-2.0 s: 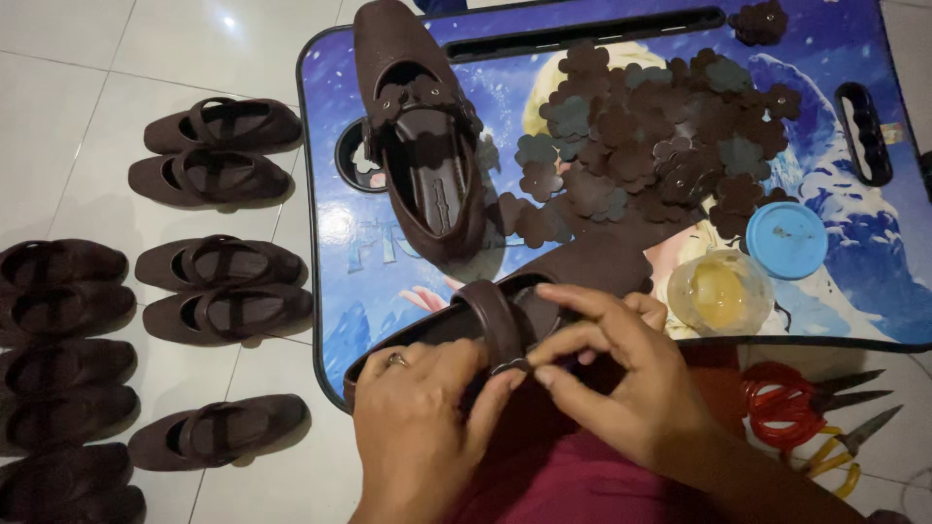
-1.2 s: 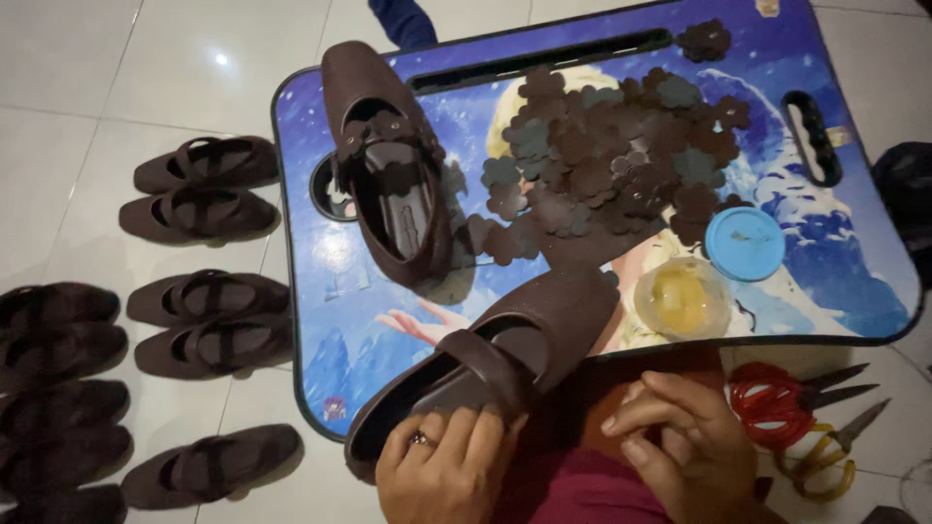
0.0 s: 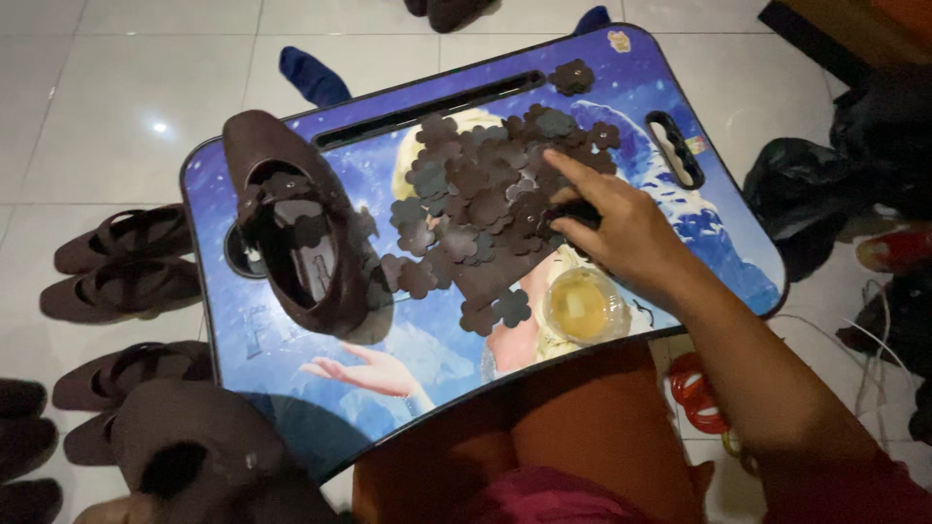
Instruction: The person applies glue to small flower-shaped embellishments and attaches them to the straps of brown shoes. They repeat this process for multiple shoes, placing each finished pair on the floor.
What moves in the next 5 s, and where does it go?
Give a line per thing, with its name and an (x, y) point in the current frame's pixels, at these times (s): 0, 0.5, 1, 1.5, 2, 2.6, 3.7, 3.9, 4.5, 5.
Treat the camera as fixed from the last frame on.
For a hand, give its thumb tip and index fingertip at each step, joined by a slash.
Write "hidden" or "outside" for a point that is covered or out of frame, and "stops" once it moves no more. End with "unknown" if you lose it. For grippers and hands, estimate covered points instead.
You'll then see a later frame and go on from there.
brown strap shoe: (197, 454) (318, 419) (308, 443) (308, 443) (308, 443) (308, 443) (308, 443) (308, 443) (308, 443) (325, 425)
small brown flower embellishment: hidden hidden (492, 435) (489, 441) (486, 435) (464, 471) (453, 513) (434, 519) outside outside
left hand: (222, 487)/(181, 458) (337, 457)/(277, 414) (480, 436)/(472, 425) (474, 437)/(479, 425) (474, 446)/(461, 403) (438, 475)/(436, 423) (426, 514)/(424, 456) (405, 517)/(406, 460) outside outside
right hand: (556, 231)/(548, 150) (580, 257)/(601, 180) (522, 433)/(527, 371) (522, 370)/(547, 329) (531, 405)/(566, 374) (488, 498)/(467, 475) outside/(448, 521) outside outside outside/(255, 481)

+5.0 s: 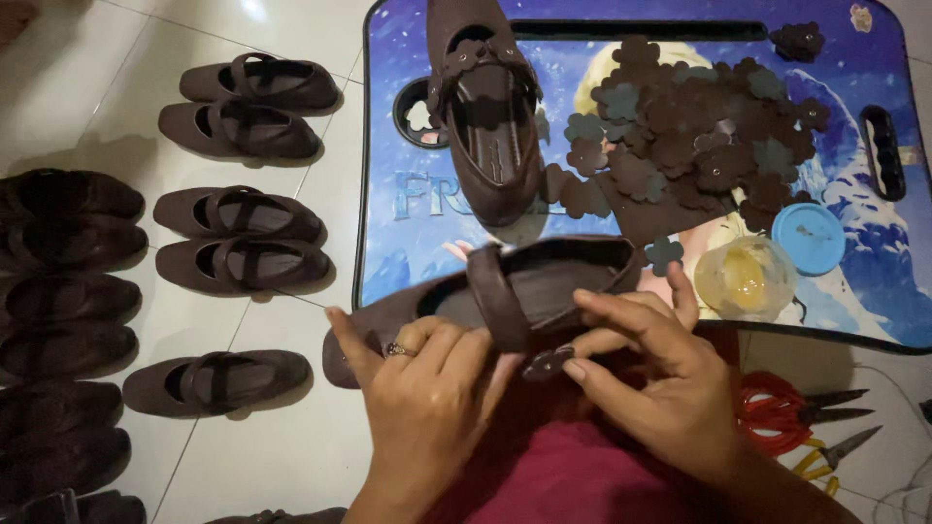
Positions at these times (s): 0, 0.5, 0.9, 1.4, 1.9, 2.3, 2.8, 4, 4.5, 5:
brown strap shoe: (484, 303) (492, 304) (483, 312) (480, 319) (480, 347) (486, 330) (493, 300) (503, 305) (540, 302) (540, 302)
small brown flower embellishment: (548, 362) (524, 335) (510, 342) (503, 349) hidden hidden hidden hidden hidden hidden
small brown flower embellishment: hidden hidden hidden hidden hidden hidden hidden hidden (843, 176) (797, 328)
left hand: (508, 355)/(483, 341) (513, 361)/(485, 331) (524, 360)/(485, 334) (506, 360)/(473, 352) (493, 400)/(471, 386) (486, 383)/(478, 372) (517, 345)/(494, 335) (528, 373)/(470, 343) (686, 431)/(695, 423) (722, 363)/(726, 346)
right hand: (574, 365)/(579, 293) (551, 336)/(545, 254) (540, 346)/(527, 267) (533, 358)/(521, 283) (528, 423)/(532, 328) (538, 404)/(553, 344) (547, 359)/(558, 291) (775, 179)/(793, 103) (847, 182)/(908, 90) (830, 357)/(854, 350)

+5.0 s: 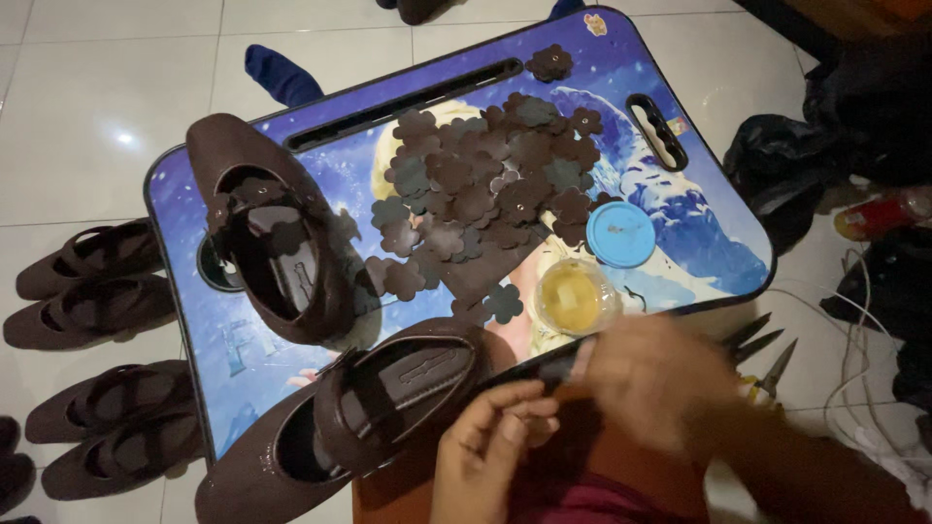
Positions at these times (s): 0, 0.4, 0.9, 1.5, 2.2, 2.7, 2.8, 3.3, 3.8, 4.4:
brown strap shoe: (341, 416) (341, 416) (341, 416) (341, 416) (341, 416) (341, 416) (341, 416) (341, 416) (341, 416) (325, 451)
small brown flower embellishment: (558, 373) (546, 416) (542, 408) (546, 410) (555, 421) (555, 424) (551, 425) (551, 431) (516, 495) (336, 484)
left hand: (524, 422)/(533, 395) (531, 411)/(527, 390) (532, 412)/(524, 385) (522, 415)/(523, 392) (528, 426)/(525, 397) (528, 426)/(524, 399) (526, 426)/(523, 399) (525, 432)/(520, 406) (499, 480)/(508, 450) (273, 522)/(267, 481)
right hand: (593, 388)/(601, 379) (584, 357)/(591, 308) (563, 344)/(588, 303) (589, 435)/(588, 401) (584, 447)/(554, 421) (588, 461)/(560, 435) (595, 458)/(565, 432) (597, 471)/(562, 451) (532, 475)/(517, 443) (362, 479)/(336, 406)

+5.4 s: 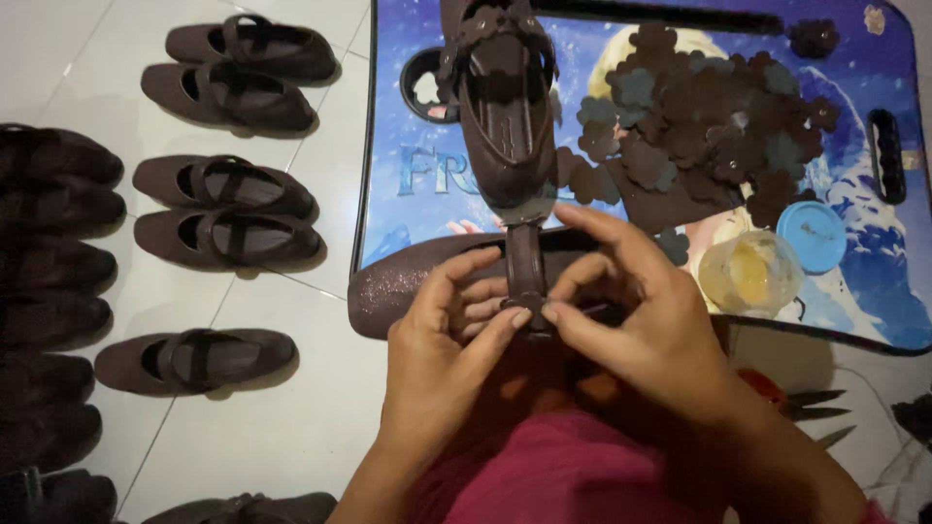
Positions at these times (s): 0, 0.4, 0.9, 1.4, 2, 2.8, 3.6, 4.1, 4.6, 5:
brown strap shoe: (495, 279) (519, 268) (515, 287) (513, 274) stops
small brown flower embellishment: hidden hidden (807, 147) (913, 157) (733, 354) (709, 345) (711, 351) (709, 351) (708, 391) (713, 363)
left hand: (520, 314)/(492, 252) (541, 303)/(506, 224) (547, 306)/(508, 253) (610, 306)/(586, 257) (728, 357)/(731, 341) (707, 345)/(688, 308) (696, 342)/(680, 300) (693, 341)/(677, 301) (690, 369)/(685, 325) (562, 363)/(562, 363)
right hand: (557, 317)/(568, 212) (848, 247)/outside (814, 171)/(859, 80) (894, 175)/outside (821, 298)/(864, 253) (828, 327)/(873, 306) (769, 379)/(763, 340) (750, 395)/(746, 350) (752, 384)/(776, 347) (730, 366)/(769, 301)

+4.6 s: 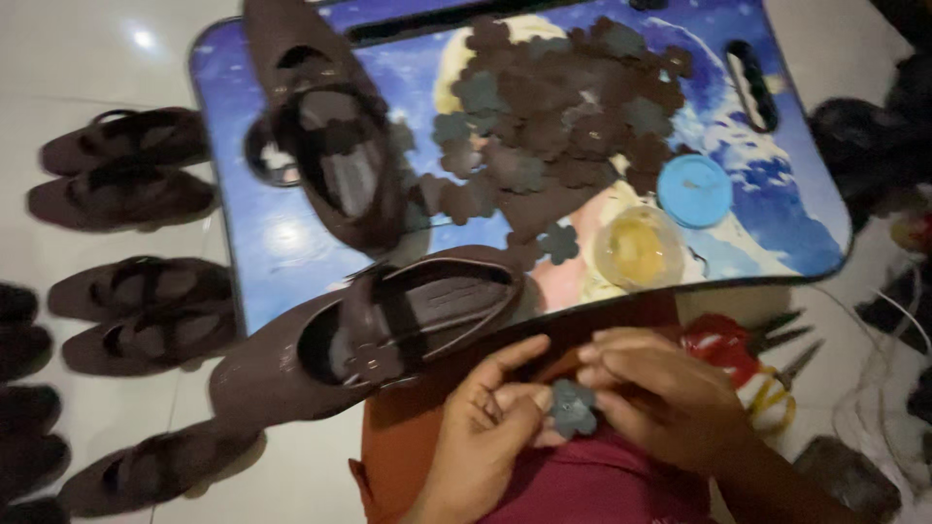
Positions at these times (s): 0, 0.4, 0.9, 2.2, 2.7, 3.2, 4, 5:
brown strap shoe: (370, 332) (370, 332) (359, 327) (369, 371) (369, 370) (367, 372) (365, 372) (356, 332)
small brown flower embellishment: (571, 409) (539, 399) (482, 401) (407, 431) (403, 422) (400, 418) (394, 417) hidden
left hand: (540, 397)/(540, 343) (380, 448)/(394, 440) (296, 315)/(275, 261) (322, 430)/(327, 364) (377, 442)/(333, 362) (376, 430)/(337, 353) (372, 423)/(334, 350) (297, 393)/(272, 310)
right hand: (602, 396)/(602, 360) (559, 394)/(562, 329) (513, 399)/(502, 313) (439, 419)/(453, 328) (438, 413)/(453, 326) (435, 413)/(450, 328) (429, 419)/(441, 331) (390, 374)/(378, 320)

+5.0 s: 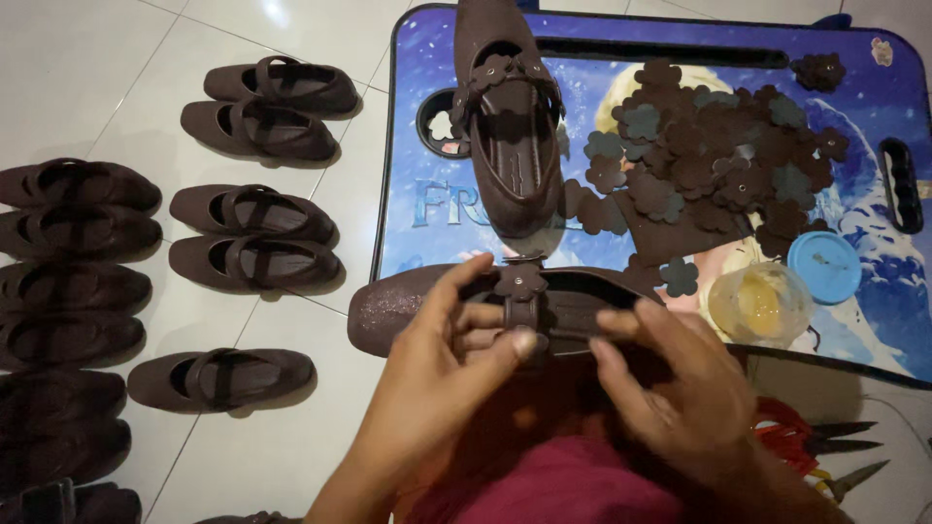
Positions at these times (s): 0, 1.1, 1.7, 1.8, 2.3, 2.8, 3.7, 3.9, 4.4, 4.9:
brown strap shoe: (510, 309) (474, 306) (465, 303) (462, 310) (441, 341) outside (160, 505) (177, 487) (95, 491) (95, 491)
brown strap shoe with flowers: (507, 112) (507, 112) (507, 112) (507, 112) (507, 112) (507, 112) (507, 112) (507, 112) (507, 112) (328, 86)
left hand: (522, 338)/(490, 264) (522, 393)/(452, 236) (521, 379)/(448, 228) (524, 391)/(424, 223) (491, 382)/(426, 234) (141, 515)/outside (180, 459)/(134, 441) (193, 454)/(160, 439) (388, 282)/(348, 223) (353, 234)/(345, 217)
right hand: (595, 348)/(630, 295) (536, 303)/(512, 219) (522, 281)/(493, 182) (527, 288)/(504, 187) (653, 355)/(678, 342) (604, 322)/(609, 300) (585, 300)/(586, 277) (565, 304)/(575, 269) (520, 310)/(596, 255) (543, 295)/(607, 254)

